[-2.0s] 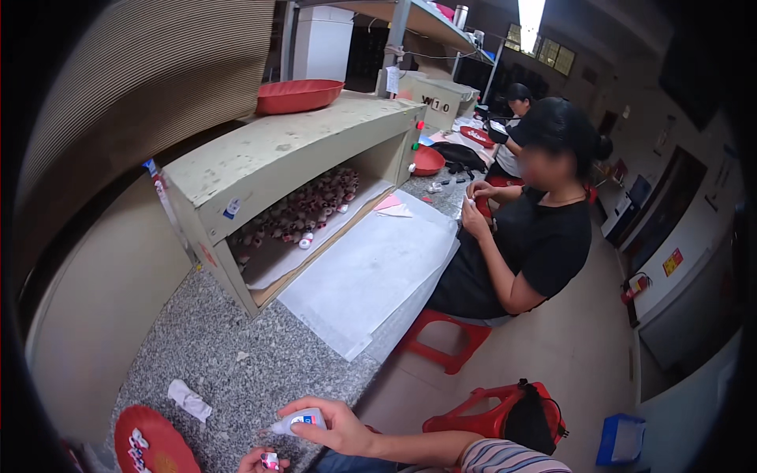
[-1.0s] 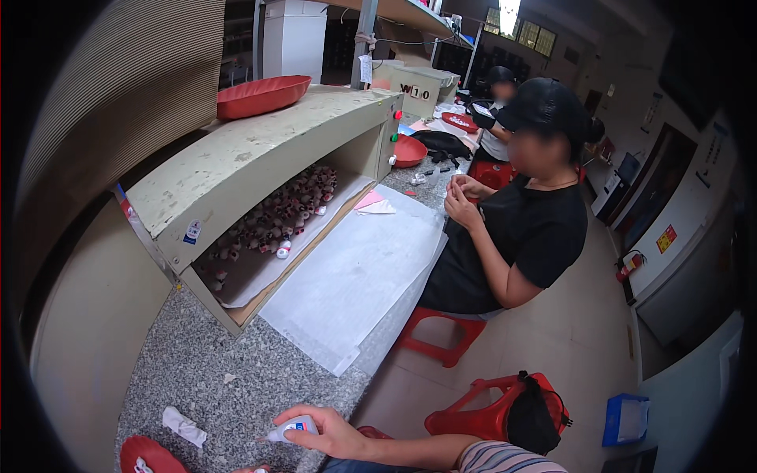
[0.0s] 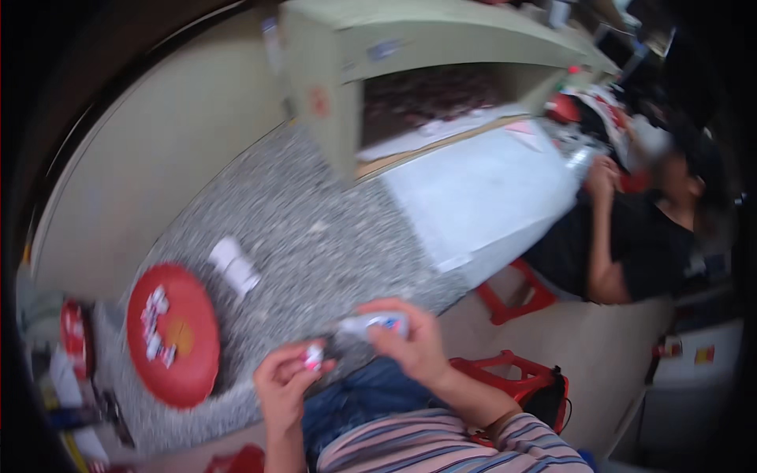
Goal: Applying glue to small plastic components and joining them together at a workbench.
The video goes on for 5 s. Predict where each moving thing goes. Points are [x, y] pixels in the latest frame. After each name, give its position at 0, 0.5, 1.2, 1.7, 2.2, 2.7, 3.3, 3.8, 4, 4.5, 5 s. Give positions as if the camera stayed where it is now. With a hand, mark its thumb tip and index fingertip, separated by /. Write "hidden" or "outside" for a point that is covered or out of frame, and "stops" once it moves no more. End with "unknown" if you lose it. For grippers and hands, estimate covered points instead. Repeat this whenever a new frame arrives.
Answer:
small white glue bottle with blue label: [376, 325] [375, 349] [301, 325] [310, 308] [322, 317] [394, 402] [387, 406] stops
small white and pink cat figurine: [313, 357] [297, 371] [329, 386] [328, 373] [335, 381] [329, 387] stops
left hand: [316, 371]/[303, 349] [301, 383]/[304, 379] [335, 392]/[323, 377] [331, 383]/[328, 374] [341, 389]/[330, 374] [336, 395]/[319, 377] [332, 398]/[322, 386] [331, 397]/[327, 391] [331, 398]/[331, 393] stops
right hand: [368, 329]/[363, 310] [371, 351]/[361, 327] [291, 329]/[288, 309] [303, 302]/[301, 289] [317, 320]/[313, 298] [385, 407]/[369, 390] [381, 411]/[365, 397] stops

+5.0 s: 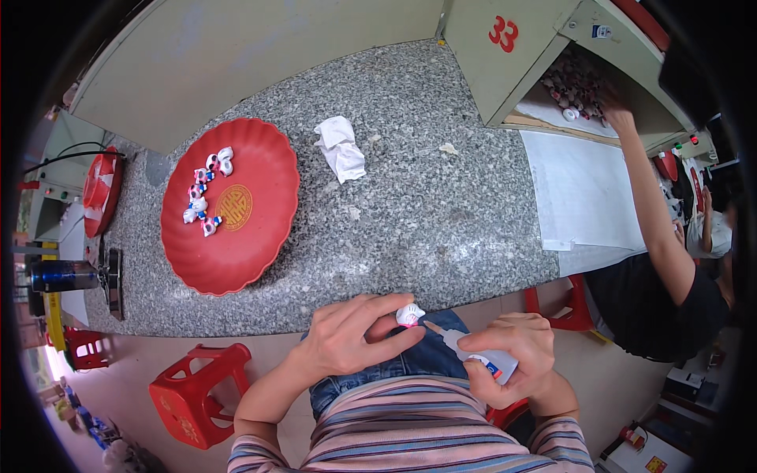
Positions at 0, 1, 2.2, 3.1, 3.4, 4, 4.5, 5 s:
small white glue bottle with blue label: [486, 358] [481, 359] [479, 357] [479, 347] [490, 315] [462, 272] [457, 283] [467, 293]
small white and pink cat figurine: [409, 316] [407, 314] [407, 313] [402, 311] [398, 300] [369, 277] [384, 267] [389, 270]
left hand: [404, 330]/[417, 325] [402, 327]/[417, 325] [402, 325]/[417, 323] [394, 320]/[414, 320] [389, 313]/[401, 307] [358, 272]/[353, 248] [357, 268]/[379, 246] [367, 269]/[385, 247]
right hand: [468, 359]/[467, 340] [464, 359]/[463, 342] [463, 355]/[460, 340] [462, 347]/[460, 328] [477, 315]/[478, 287] [461, 277]/[451, 249] [443, 294]/[454, 263] [449, 301]/[462, 273]

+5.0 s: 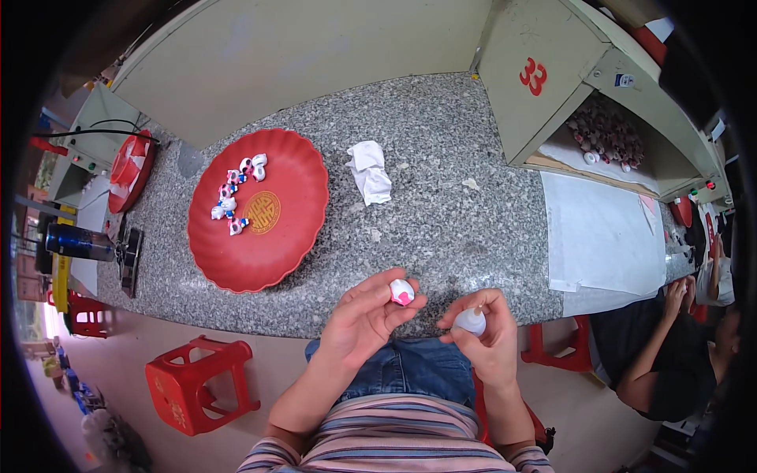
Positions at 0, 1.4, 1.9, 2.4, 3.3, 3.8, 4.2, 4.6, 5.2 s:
small white glue bottle with blue label: [471, 322] [436, 314] [455, 315] [451, 308] [454, 318] [465, 312] [468, 307] [459, 306] [550, 292]
small white and pink cat figurine: [401, 292] [404, 290] [426, 293] [419, 290] [406, 306] [415, 310] [415, 311] [397, 297] [321, 254]
left hand: [380, 288]/[400, 270] [391, 293]/[404, 270] [408, 303]/[418, 274] [408, 301]/[412, 273] [404, 318]/[403, 294] [420, 322]/[412, 293] [421, 323]/[418, 300] [405, 301]/[399, 284] [305, 183]/[298, 158]
right hand: [453, 327]/[469, 303] [410, 304]/[422, 281] [428, 307]/[432, 280] [421, 304]/[423, 280] [418, 314]/[420, 295] [428, 315]/[426, 299] [433, 312]/[429, 297] [430, 302]/[427, 292] [538, 273]/[542, 270]

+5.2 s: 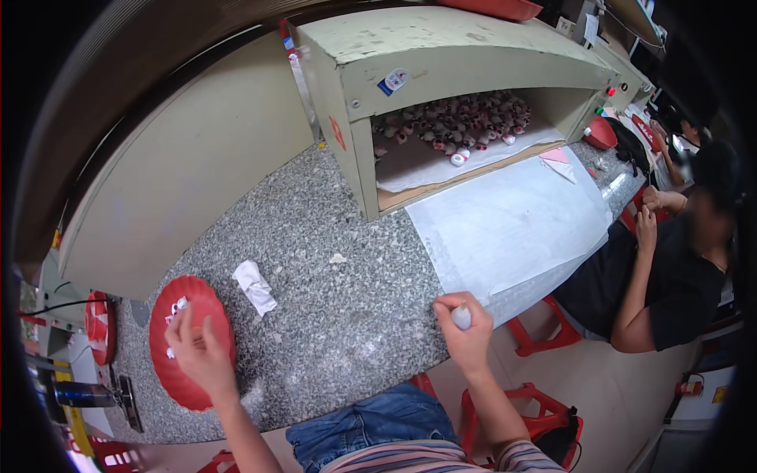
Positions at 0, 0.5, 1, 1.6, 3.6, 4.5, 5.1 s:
small white and pink cat figurine: [247, 365] [195, 350] stops
small white and pink cat figurine: hidden hidden hidden [410, 325] [278, 336] stops
left hand: [209, 319]/[195, 304] [439, 161]/[443, 151] [434, 154]/[435, 140] [389, 329]/[403, 300] [72, 424]/[105, 467] unknown

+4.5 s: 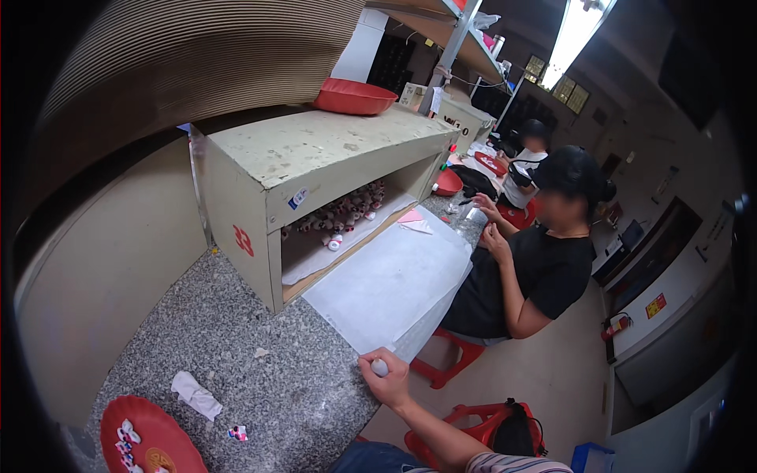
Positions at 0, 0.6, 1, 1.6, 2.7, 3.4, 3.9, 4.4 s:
small white glue bottle with blue label: [380, 368] [381, 366] [381, 365] [379, 366] [379, 365] [377, 366] [389, 349] hidden
right hand: [362, 361]/[366, 359] [363, 359]/[367, 358] [363, 357]/[367, 356] [361, 359]/[365, 358] [363, 358]/[368, 356] [360, 359]/[365, 359] [370, 343]/[372, 341] [375, 335]/[375, 331]

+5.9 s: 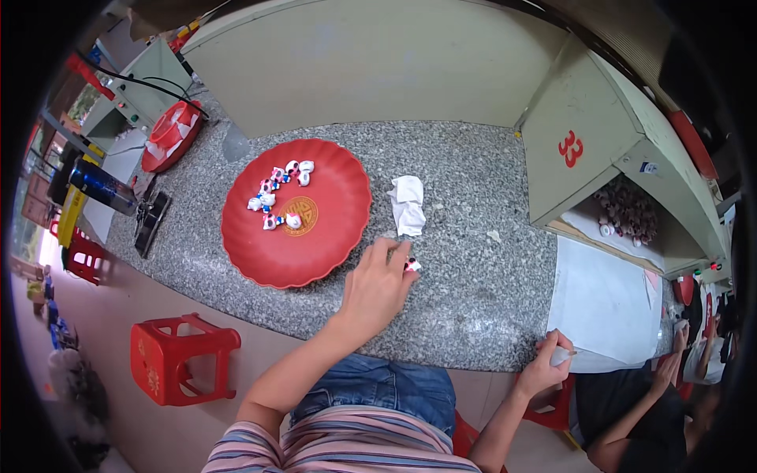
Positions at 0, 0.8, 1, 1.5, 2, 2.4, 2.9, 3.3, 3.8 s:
small white glue bottle with blue label: [559, 356] [472, 346] [469, 344] [468, 342] [461, 348] [460, 339] [473, 247] [463, 256] hidden
small white and pink cat figurine: [412, 265] [426, 317] [422, 316] [420, 318] [420, 319] [414, 314] hidden hidden hidden
red tray holding a bowl and small bottles: [173, 136] [173, 136] [173, 136] [173, 136] [173, 136] [173, 136] [173, 136] [171, 136] [185, 156]
left hand: [413, 277]/[411, 251] [403, 315]/[414, 305] [400, 316]/[409, 311] [405, 326]/[418, 301] [416, 340]/[418, 303] [411, 325]/[415, 292] [195, 225]/[196, 219] [179, 166]/[169, 158] [211, 173]/[207, 178]
right hand: [555, 333]/[553, 335] [436, 329]/[445, 311] [434, 326]/[439, 312] [436, 324]/[439, 310] [433, 330]/[438, 315] [436, 320]/[434, 309] [453, 247]/[468, 233] [444, 250]/[455, 234] [436, 242]/[451, 236]

